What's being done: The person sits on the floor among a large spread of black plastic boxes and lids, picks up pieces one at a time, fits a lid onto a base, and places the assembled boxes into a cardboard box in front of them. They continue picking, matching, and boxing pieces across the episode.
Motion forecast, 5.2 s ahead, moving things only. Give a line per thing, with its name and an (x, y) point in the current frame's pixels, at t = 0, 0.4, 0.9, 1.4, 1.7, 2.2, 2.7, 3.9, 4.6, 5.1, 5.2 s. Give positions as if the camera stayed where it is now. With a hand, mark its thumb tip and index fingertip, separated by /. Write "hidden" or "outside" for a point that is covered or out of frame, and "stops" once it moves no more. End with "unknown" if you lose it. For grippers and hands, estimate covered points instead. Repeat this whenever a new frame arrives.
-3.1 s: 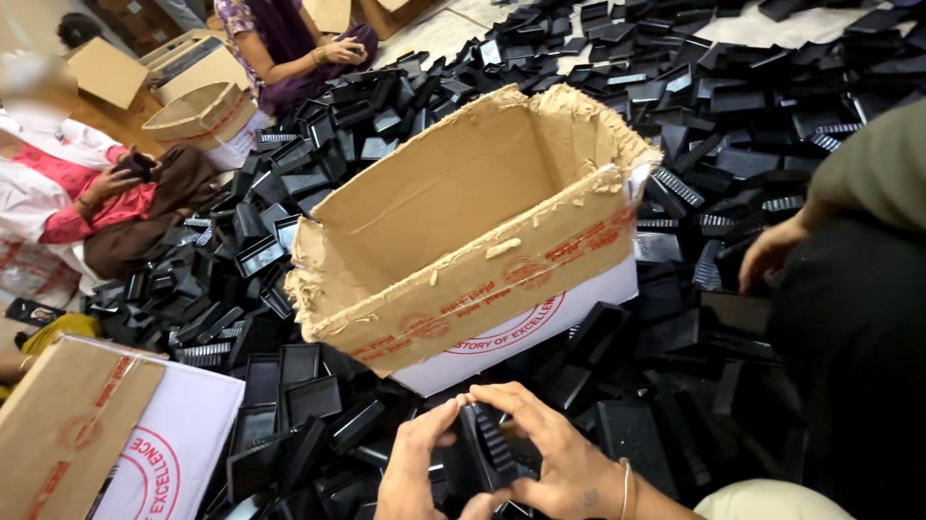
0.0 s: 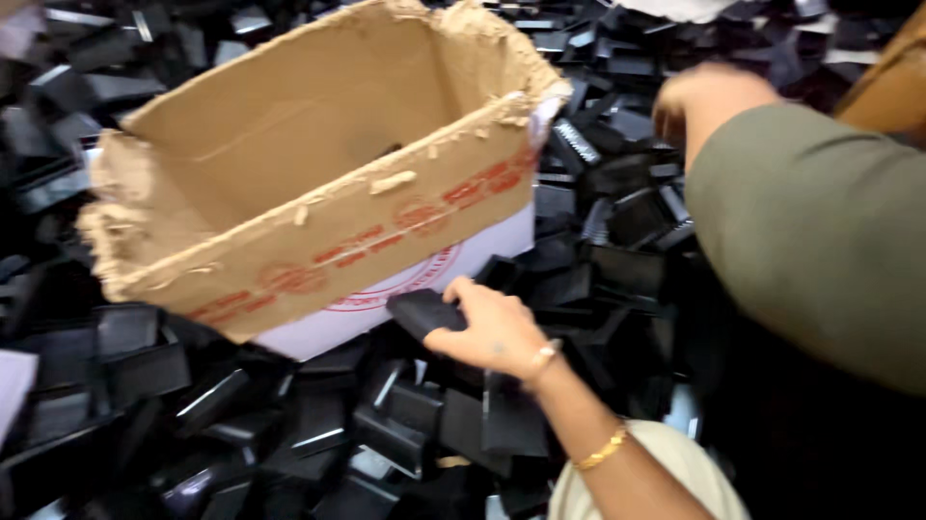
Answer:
black ribbed plastic base: (422, 313) (449, 301) (443, 326) (437, 350) (439, 364) (451, 353) (426, 372) hidden hidden hidden hidden
black plastic lid: hidden hidden (374, 420) (348, 381) (405, 372) (410, 375) (419, 365) hidden hidden hidden hidden
black ribbed plastic base: hidden hidden hidden hidden hidden hidden hidden hidden (484, 382) (463, 354) (466, 352)
left hand: (217, 471)/(141, 434) (370, 403)/(405, 343) (366, 442)/(366, 382) (384, 420)/(335, 353) (419, 425)/(385, 356) (426, 437)/(400, 366) (416, 405)/(391, 365) (429, 470)/(421, 427) (425, 478)/(404, 470) (447, 510)/(423, 477) (439, 512)/(430, 436)
right hand: (436, 340)/(452, 301) (466, 336)/(449, 237) (451, 324)/(440, 267) (450, 379)/(428, 306) (452, 410)/(412, 330) (462, 410)/(435, 322) (443, 366)/(430, 325) outside/(456, 503) (469, 419)/(474, 386) (471, 375)/(478, 314) (475, 376)/(480, 314)

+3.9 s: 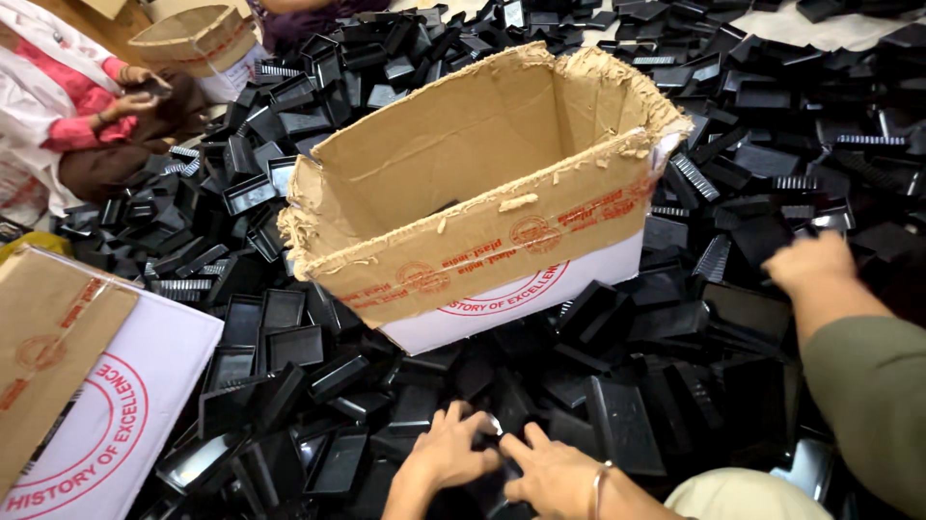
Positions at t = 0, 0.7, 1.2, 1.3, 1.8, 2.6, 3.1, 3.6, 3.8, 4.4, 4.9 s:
black ribbed plastic base: hidden (554, 388) (537, 359) (540, 358) (536, 381) (517, 395) (499, 405) (368, 81) (428, 156) hidden hidden
black plastic lid: hidden hidden hidden hidden (443, 401) (490, 418) (488, 396) (368, 76) (428, 156) hidden hidden
glossy black plastic box: hidden hidden hidden hidden hidden hidden hidden hidden hidden (460, 418) (478, 411)
left hand: (493, 464)/(489, 424) (488, 469)/(470, 458) (505, 503)/(486, 469) (497, 504)/(497, 434) (438, 407)/(424, 416) (499, 463)/(482, 412) (488, 447)/(458, 402) (375, 168)/(319, 102) (430, 340)/(398, 303) (465, 441)/(423, 414) (502, 468)/(453, 405)
right hand: outside/(514, 501) (536, 414)/(543, 386) (542, 375)/(555, 321) (546, 376)/(557, 321) (528, 394)/(531, 337) (535, 447)/(497, 355) (529, 393)/(502, 336) outside/(464, 459) outside/(457, 475) (501, 441)/(479, 353) (510, 411)/(491, 336)

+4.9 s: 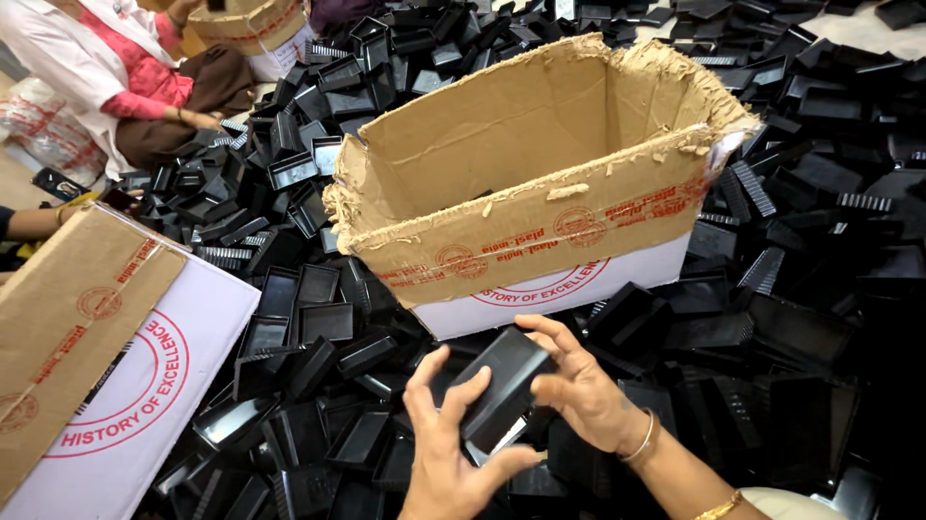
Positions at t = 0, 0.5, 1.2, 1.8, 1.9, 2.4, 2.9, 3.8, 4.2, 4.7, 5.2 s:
glossy black plastic box: (502, 387) (467, 192) hidden hidden hidden hidden hidden hidden hidden hidden hidden
black ribbed plastic base: hidden hidden (562, 323) (541, 375) (538, 358) (522, 380) (511, 377) (420, 113) hidden hidden hidden
black plastic lid: hidden hidden hidden (513, 381) (509, 374) (504, 371) (502, 368) (423, 106) hidden hidden hidden
black ribbed plastic base: hidden hidden hidden hidden hidden hidden hidden hidden (536, 435) (577, 354) (552, 368)
left hand: (521, 441)/(479, 378) (432, 237)/(420, 185) (460, 377)/(460, 355) (505, 363)/(484, 330) (525, 391)/(496, 342) (512, 395)/(506, 339) (517, 404)/(512, 345) (417, 194)/(400, 153) (488, 379)/(470, 341) (499, 388)/(476, 362) (533, 417)/(518, 364)
right hand: (533, 389)/(517, 319) (511, 388)/(516, 329) (573, 329)/(585, 327) (536, 399)/(519, 318) (536, 390)/(524, 311) (533, 396)/(521, 315) (530, 402)/(517, 324) outside/(538, 443) (554, 464)/(534, 403) (595, 331)/(583, 300) (560, 401)/(539, 325)

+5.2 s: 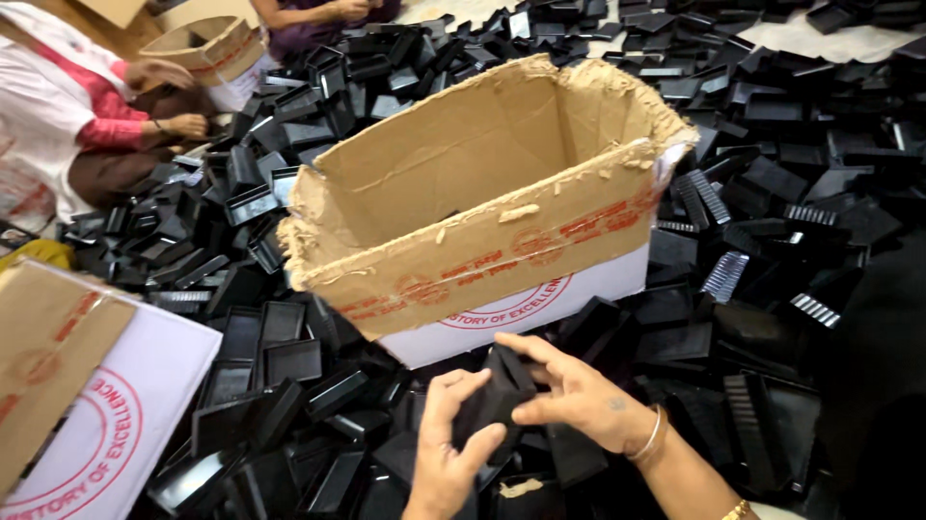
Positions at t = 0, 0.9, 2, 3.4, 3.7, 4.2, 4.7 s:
black ribbed plastic base: (515, 381) (506, 388) (398, 229) hidden hidden hidden hidden
black plastic lid: (488, 407) (494, 384) (398, 229) hidden hidden hidden hidden
black ribbed plastic base: hidden hidden (549, 371) (487, 353) (352, 127) (384, 232) hidden
black plastic lid: hidden hidden hidden (485, 345) (352, 127) (384, 232) hidden
left hand: (497, 435)/(479, 381) (521, 437)/(486, 376) (459, 410)/(417, 382) (464, 383)/(448, 351) (339, 229)/(302, 198) (463, 405)/(432, 386) (386, 422)/(372, 417)
right hand: (520, 416)/(497, 340) (529, 372)/(512, 329) (532, 403)/(529, 346) (514, 366)/(511, 334) (523, 482)/(532, 445) outside/(506, 499) (542, 506)/(522, 493)

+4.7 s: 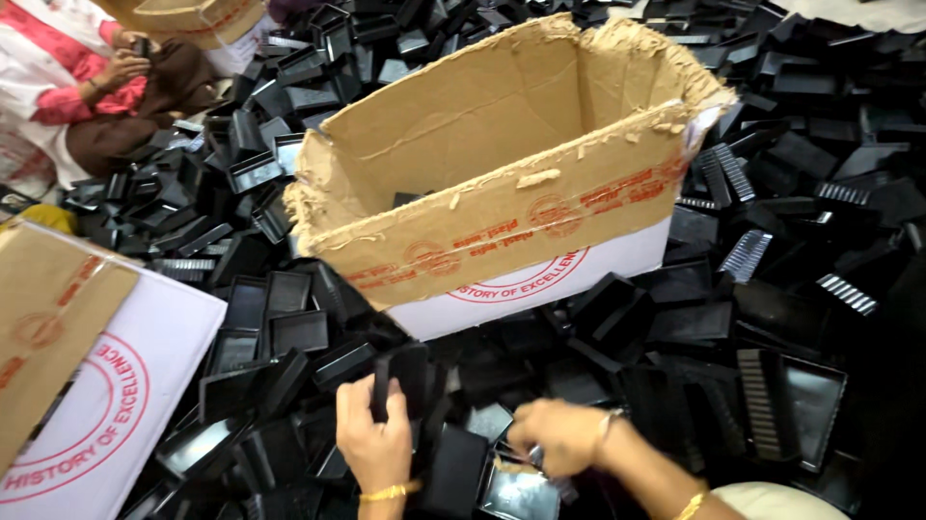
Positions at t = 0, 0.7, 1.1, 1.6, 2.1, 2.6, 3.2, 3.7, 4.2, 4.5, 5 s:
black plastic lid: (401, 383) (496, 440) (476, 414) (480, 378) (468, 134) hidden hidden hidden hidden hidden hidden
black ribbed plastic base: (530, 454) (515, 408) (500, 395) (484, 385) (468, 134) hidden hidden hidden hidden hidden hidden
black ribbed plastic base: hidden hidden hidden hidden hidden hidden (505, 384) (504, 380) (485, 391) (459, 343) hidden
black plastic lid: hidden hidden hidden hidden hidden hidden (488, 435) (459, 414) (475, 385) (458, 336) hidden
left hand: (393, 387)/(380, 381) (514, 463)/(493, 406) (506, 449)/(476, 396) (475, 411)/(456, 370) (362, 247)/(363, 244) (461, 363)/(462, 337) (443, 415)/(442, 384) (493, 451)/(463, 390) (476, 426)/(455, 380) (428, 357)/(418, 320) (368, 365)/(361, 362)
right hand: (546, 474)/(526, 460) (520, 454)/(510, 386) (521, 432)/(486, 358) (516, 379)/(507, 345) (507, 466)/(496, 427) unknown

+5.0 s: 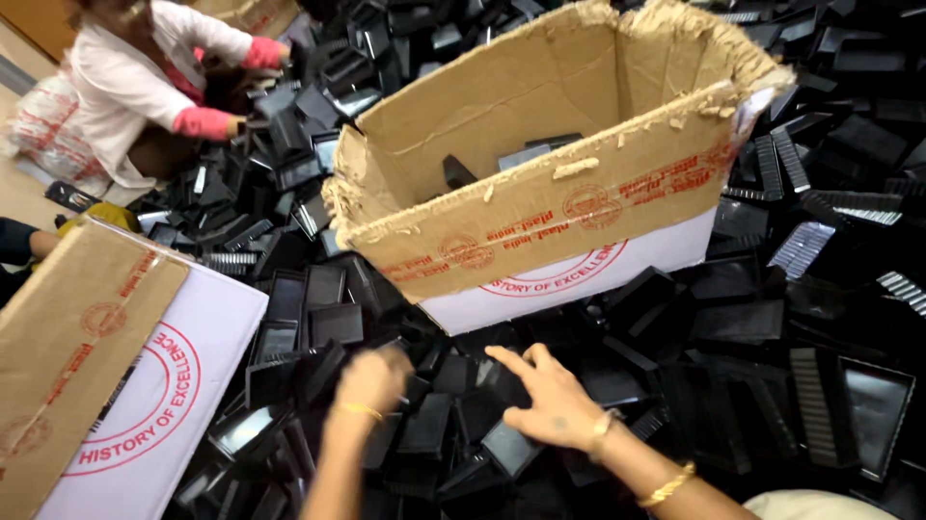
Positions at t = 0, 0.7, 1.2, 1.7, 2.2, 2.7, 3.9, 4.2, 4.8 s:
black plastic lid: hidden (385, 395) (375, 430) (505, 442) (522, 450) (528, 425) hidden hidden hidden
black ribbed plastic base: hidden hidden (461, 384) (532, 424) (555, 431) (538, 431) hidden hidden hidden
black plastic lid: hidden hidden hidden hidden hidden hidden hidden (428, 392) (467, 434)
black ribbed plastic base: hidden hidden hidden hidden hidden hidden hidden (527, 384) (506, 408)
left hand: (403, 354)/(397, 350) (405, 412)/(363, 380) (387, 458)/(354, 430) (513, 495)/(490, 438) (546, 492)/(529, 449) (520, 444)/(505, 404) (445, 381)/(433, 362) (431, 438)/(424, 424) (473, 472)/(463, 402)
right hand: (514, 421)/(499, 358) (597, 339)/(595, 295) (524, 402)/(496, 388) (549, 480)/(508, 376) (569, 497)/(523, 379) (554, 430)/(540, 378) (571, 396)/(568, 337) (537, 419)/(508, 354) (522, 460)/(481, 382)

